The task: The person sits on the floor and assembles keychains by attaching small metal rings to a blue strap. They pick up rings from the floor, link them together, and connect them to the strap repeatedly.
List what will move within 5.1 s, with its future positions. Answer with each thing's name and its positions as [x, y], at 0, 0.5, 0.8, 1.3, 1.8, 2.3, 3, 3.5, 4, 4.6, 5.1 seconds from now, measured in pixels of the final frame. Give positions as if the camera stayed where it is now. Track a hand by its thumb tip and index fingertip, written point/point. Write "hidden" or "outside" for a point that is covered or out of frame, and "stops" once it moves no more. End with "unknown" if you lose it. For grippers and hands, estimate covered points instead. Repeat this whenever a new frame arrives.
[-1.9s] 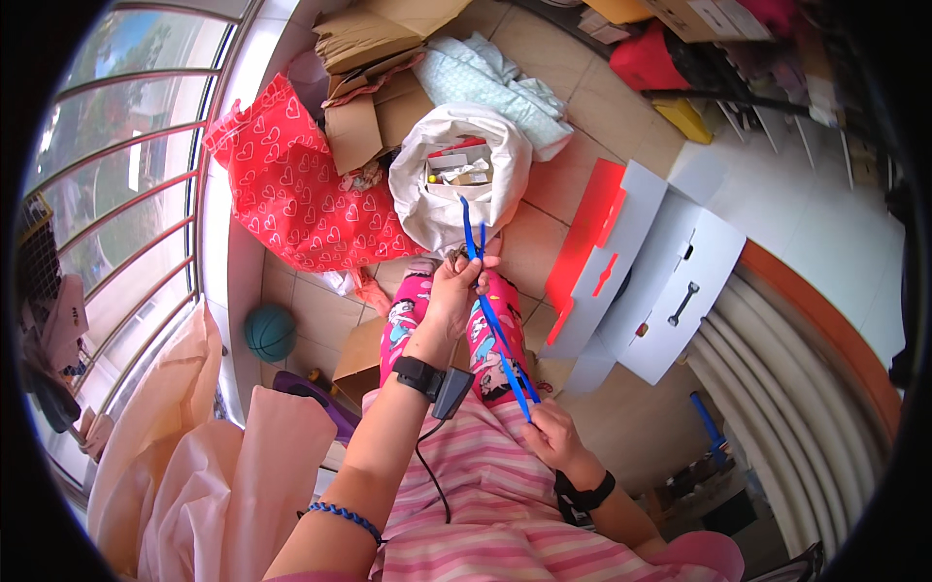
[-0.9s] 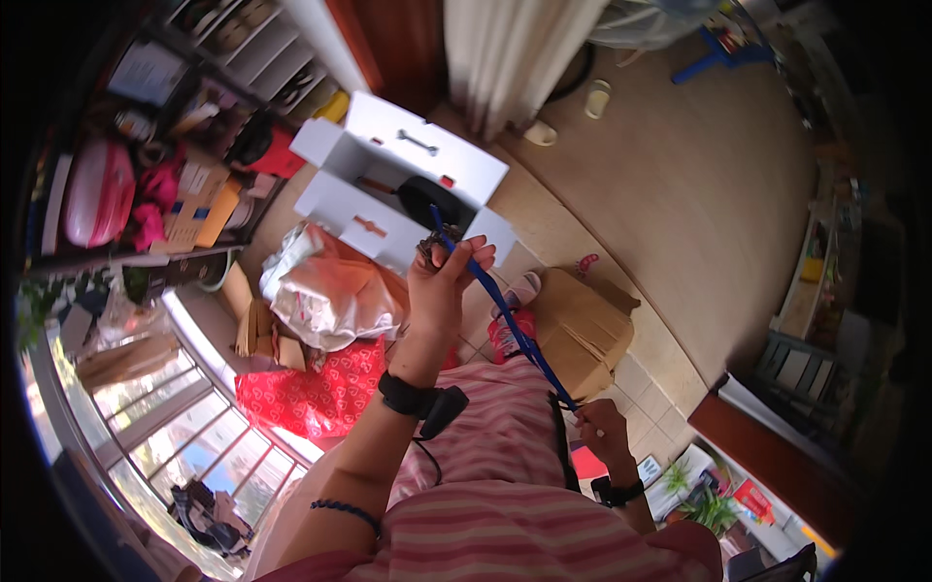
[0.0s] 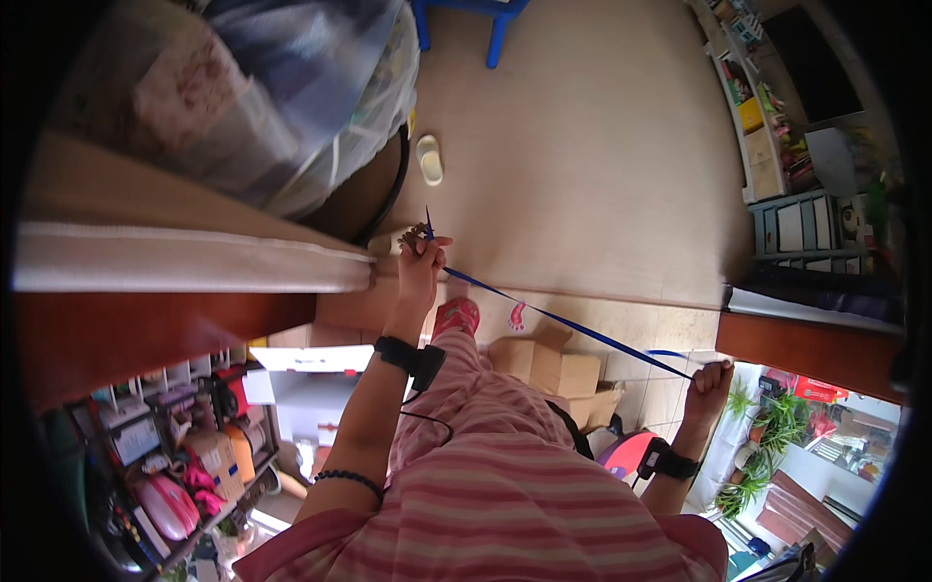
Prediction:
blue ribbon strap: [568, 323] [626, 215] [664, 153] [714, 16] outside outside outside outside outside outside outside
bunch of metal clip rings: [414, 237] [502, 80] [546, 26] outside outside outside outside outside outside outside outside
left hand: [435, 242]/[422, 249] [516, 95]/[503, 94] [564, 39]/[555, 40] outside outside outside outside outside outside outside outside
right hand: [735, 367]/[726, 370] [770, 356]/[769, 342] [784, 188]/[772, 183] outside/[703, 6] outside unknown

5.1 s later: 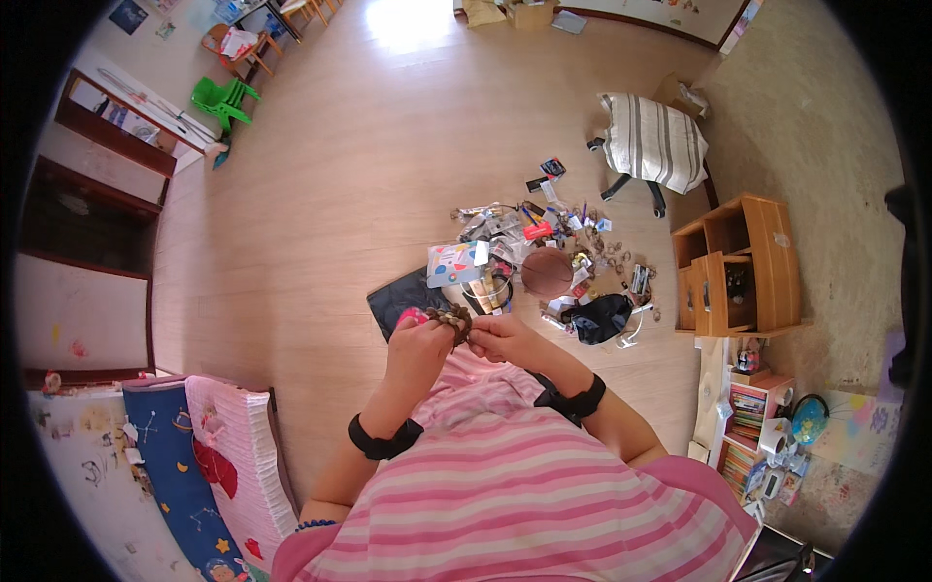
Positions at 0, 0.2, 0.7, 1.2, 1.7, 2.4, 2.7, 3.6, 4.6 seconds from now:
blue ribbon strap: [453, 368] [427, 283] [381, 110] [427, 30] [531, 22] [566, 97] [591, 114] [570, 181] [569, 168]
bunch of metal clip rings: [453, 322] [443, 245] [380, 92] [426, 35] [537, 32] [582, 98] [580, 115] [577, 178] [574, 175]
left hand: [454, 335]/[453, 337] [442, 257]/[436, 258] [374, 91]/[373, 92] [425, 17]/[423, 17] [528, 7]/[528, 10] [611, 85]/[609, 97] [605, 103]/[603, 108] [615, 218]/[617, 220] [620, 245]/[623, 252]
right hand: [470, 336]/[474, 349] [456, 257]/[458, 269] [395, 97]/[391, 104] [437, 44]/[434, 48] [535, 46]/[538, 50] [544, 108]/[548, 112] [560, 106]/[565, 124] [569, 174]/[575, 172] [568, 162]/[572, 161]

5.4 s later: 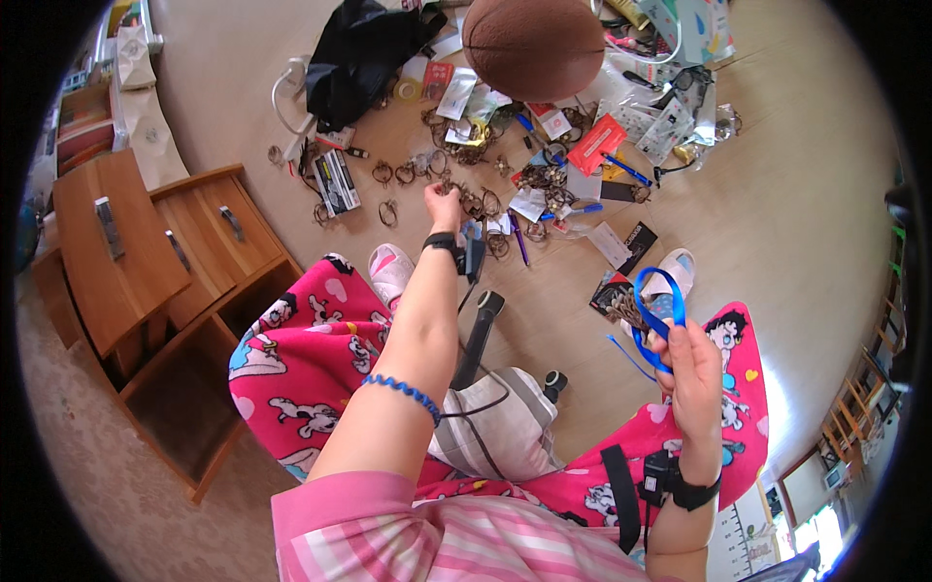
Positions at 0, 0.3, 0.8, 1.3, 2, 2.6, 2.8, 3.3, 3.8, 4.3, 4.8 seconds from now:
blue ribbon strap: [657, 308] [645, 300] [600, 362] [564, 328] [592, 348] [582, 343] [575, 333] [567, 315] [569, 345] [548, 373] [555, 360]
bunch of metal clip rings: [626, 306] [629, 332] [589, 408] [554, 361] hidden hidden hidden hidden hidden hidden hidden
metal clip ring: [446, 188] [484, 215] [519, 349] [531, 366] [535, 365] [551, 379] [545, 365] [532, 368] [534, 360] [546, 376] [545, 371]
left hand: [457, 191]/[441, 184] [494, 218]/[485, 189] [517, 330]/[515, 270] [514, 338]/[547, 294] [531, 339]/[549, 289] [534, 357]/[562, 311] [508, 337]/[549, 299] [498, 323]/[539, 302] [501, 329]/[537, 304] [517, 340]/[544, 321] [513, 335]/[529, 323]
right hand: [676, 329]/[656, 335] [649, 319]/[633, 326] [592, 395]/[604, 382] [568, 356]/[577, 345] [563, 354]/[556, 347] [555, 347]/[555, 341] [546, 343]/[540, 327] [554, 339]/[569, 299] [544, 351]/[553, 317] [546, 345]/[546, 324] [535, 356]/[543, 342]

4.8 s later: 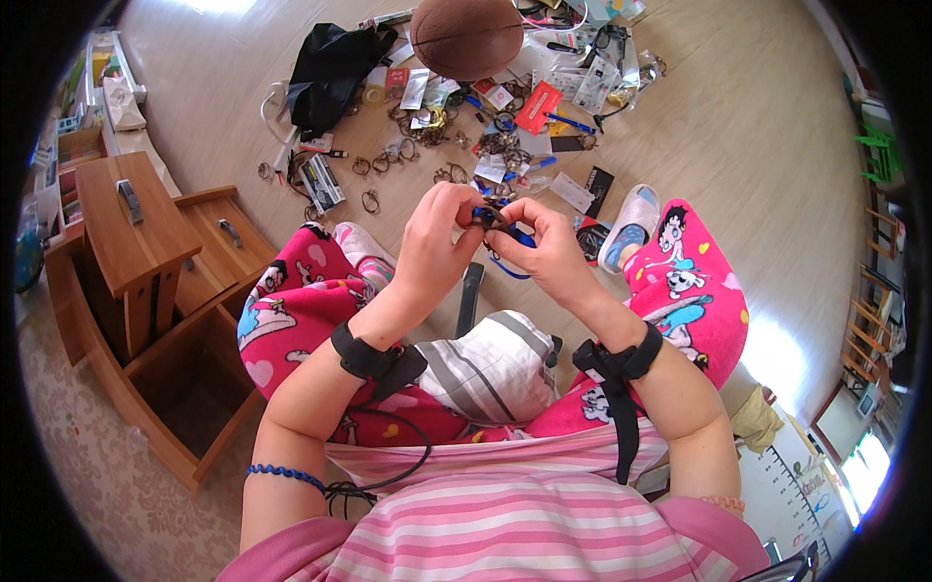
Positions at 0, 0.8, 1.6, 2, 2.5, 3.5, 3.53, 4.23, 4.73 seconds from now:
blue ribbon strap: [510, 236] [469, 197] [465, 187] [508, 209] [537, 223] [530, 235] [529, 233] [544, 240] [526, 242]
bunch of metal clip rings: hidden [498, 211] [484, 200] [494, 202] [501, 209] [511, 218] [510, 217] [523, 228] [500, 221]
metal clip ring: [310, 212] [310, 212] [310, 212] [310, 212] [310, 212] [310, 212] [311, 211] [273, 165] [345, 168]
metal clip ring: [265, 172] [265, 172] [265, 172] [265, 172] [265, 172] [265, 172] [265, 172] [278, 164] [359, 173]
left hand: [471, 222]/[477, 201] [444, 202]/[444, 179] [420, 176]/[428, 189] [462, 206]/[479, 201] [530, 238]/[528, 231] [320, 217]/[309, 217] [322, 215]/[313, 214] [277, 175]/[279, 171] [362, 178]/[359, 166]
right hand: [492, 233]/[497, 226] [516, 221]/[516, 202] [538, 219]/[532, 209] [526, 225]/[520, 200] [522, 237]/[522, 205] [536, 233]/[545, 254] [537, 231]/[546, 252] [557, 241]/[559, 259] [537, 252]/[544, 268]

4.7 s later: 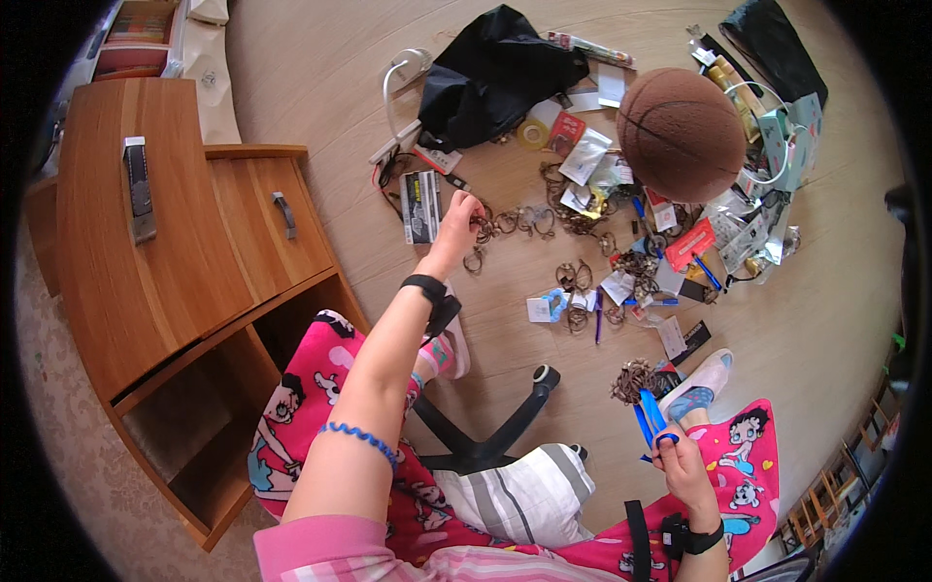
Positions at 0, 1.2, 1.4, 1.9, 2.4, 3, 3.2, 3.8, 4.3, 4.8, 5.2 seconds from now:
blue ribbon strap: [651, 419] [672, 438] [665, 441] [669, 441] [683, 417] [725, 441] [723, 442] [717, 439] [686, 430] stops
bunch of metal clip rings: [633, 383] [672, 415] [674, 423] [693, 416] [711, 408] hidden hidden hidden [677, 414] [680, 417] [671, 422]
metal clip ring: [479, 224] [565, 275] [657, 385] [762, 553] [765, 556] [736, 515] [725, 516] [721, 519] hidden hidden hidden
metal clip ring: [479, 224] [542, 257] [606, 323] [704, 443] [702, 448] [693, 440] [687, 447] [686, 449] hidden hidden hidden
metal clip ring: [484, 228] [538, 253] [597, 311] [693, 424] [689, 429] [685, 428] [679, 436] [680, 439] hidden hidden hidden
metal clip ring: [505, 223] [540, 254] [599, 312] [691, 421] [686, 426] [681, 422] [675, 429] [676, 432] hidden hidden hidden
left hand: [474, 225]/[478, 212] [530, 257]/[518, 240] [585, 307]/[570, 277] [687, 428]/[687, 388] [691, 430]/[687, 394] [671, 449]/[686, 424] [666, 440]/[690, 427] [677, 447]/[694, 438] [655, 449]/[679, 443] [656, 460]/[682, 451] [662, 431]/[686, 427]
right hand: [661, 439]/[655, 450] [673, 457]/[667, 453] [671, 452]/[663, 449] [682, 451]/[667, 444] [688, 422]/[692, 423] [674, 420]/[682, 418] [672, 427]/[668, 427] [664, 426]/[674, 413] [673, 421]/[691, 391] [667, 430]/[678, 405] [670, 434]/[682, 406]

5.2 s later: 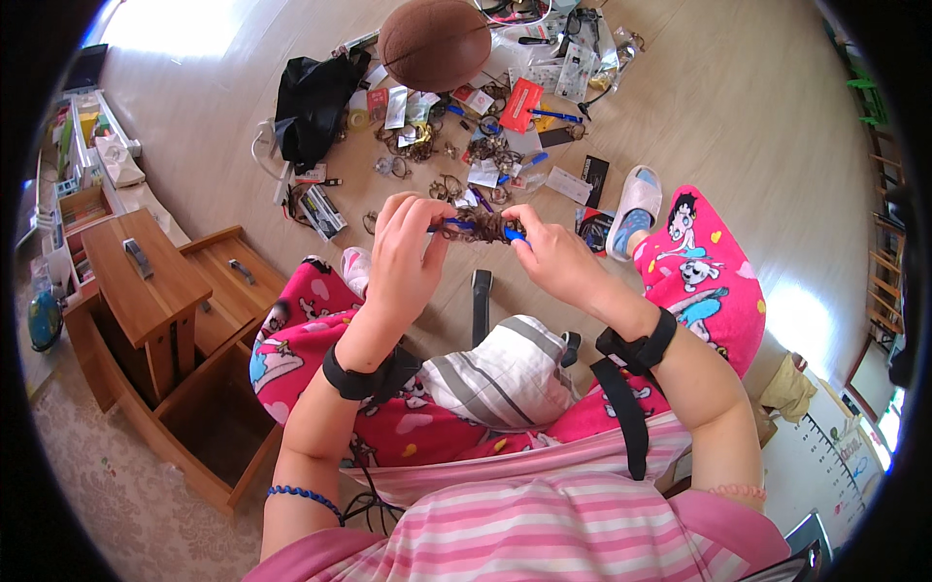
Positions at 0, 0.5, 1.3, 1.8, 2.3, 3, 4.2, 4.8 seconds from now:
blue ribbon strap: [507, 231] [509, 254] [494, 251] [545, 278] [602, 278] [576, 276] [535, 193] [512, 208]
bunch of metal clip rings: [478, 226] [481, 241] [509, 215] [555, 248] [601, 241] [577, 240] [509, 213] [527, 218]
small cluster of metal clip rings: [446, 188] [446, 188] [446, 188] [446, 188] [446, 188] [446, 188] [448, 218] [475, 222]
left hand: [441, 230]/[446, 214] [473, 254]/[475, 218] [470, 239]/[472, 226] [523, 170]/[521, 169] [571, 136]/[569, 133] [469, 158]/[462, 151] [438, 208]/[439, 182] [482, 219]/[473, 189]
right hand: [519, 242]/[514, 214] [491, 257]/[485, 241] [500, 262]/[503, 245] [545, 311]/[561, 298] [608, 325]/[618, 314] [582, 323]/[593, 306] [535, 200]/[528, 195] [503, 217]/[498, 213]

